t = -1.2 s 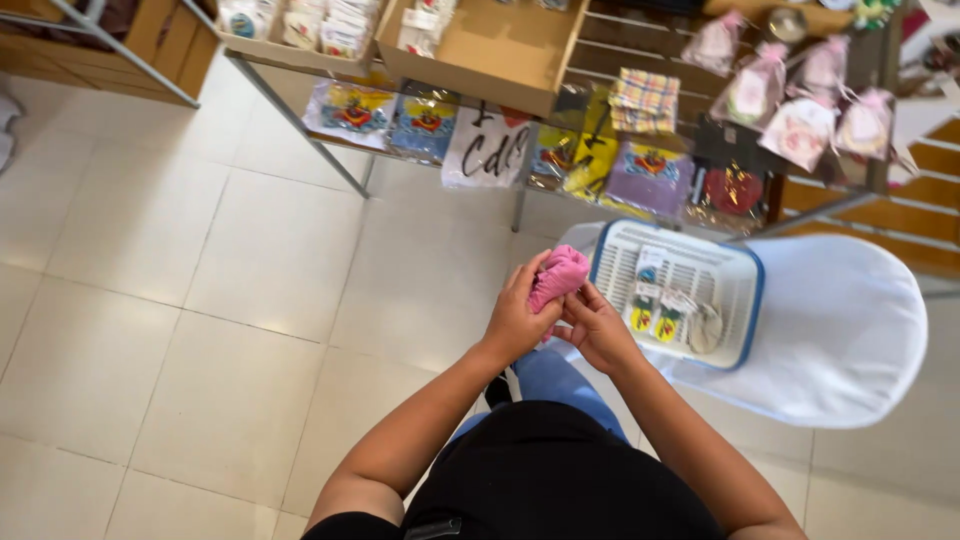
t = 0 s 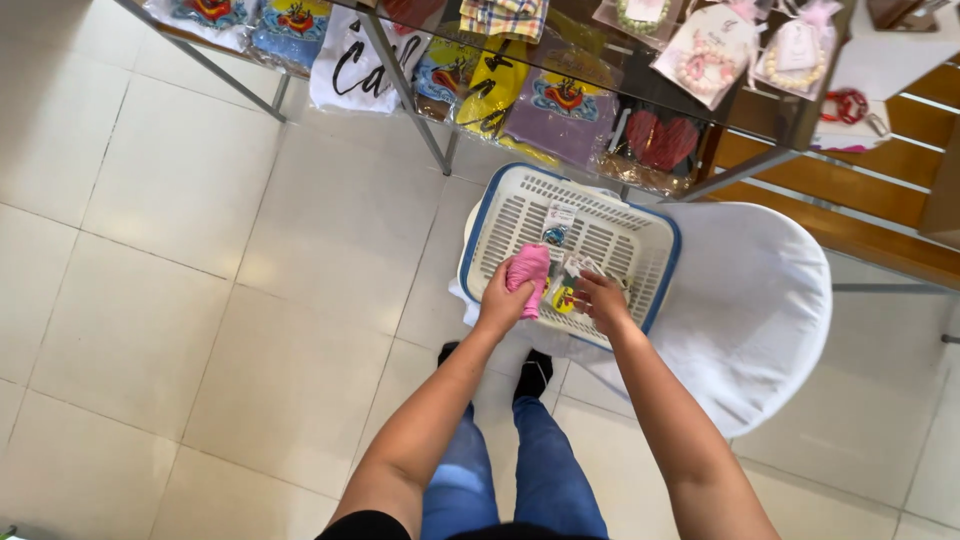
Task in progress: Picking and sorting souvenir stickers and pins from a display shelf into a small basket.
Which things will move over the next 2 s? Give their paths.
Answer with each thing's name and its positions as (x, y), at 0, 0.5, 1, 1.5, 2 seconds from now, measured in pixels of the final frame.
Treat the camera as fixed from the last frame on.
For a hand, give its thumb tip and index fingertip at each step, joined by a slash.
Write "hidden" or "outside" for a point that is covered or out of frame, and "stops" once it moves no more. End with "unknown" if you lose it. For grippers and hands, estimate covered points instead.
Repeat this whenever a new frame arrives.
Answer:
pink cloth: (528, 278) (516, 239) stops
packaged teal souvenir with white label: (558, 226) (554, 217) (556, 222) (557, 220) (558, 206)
left hand: (533, 285)/(517, 260) (521, 245)/(509, 229) stops
right hand: (578, 278)/(582, 272) (552, 217)/(574, 213) (550, 222)/(570, 218) (549, 219)/(573, 218) (549, 212)/(574, 206)

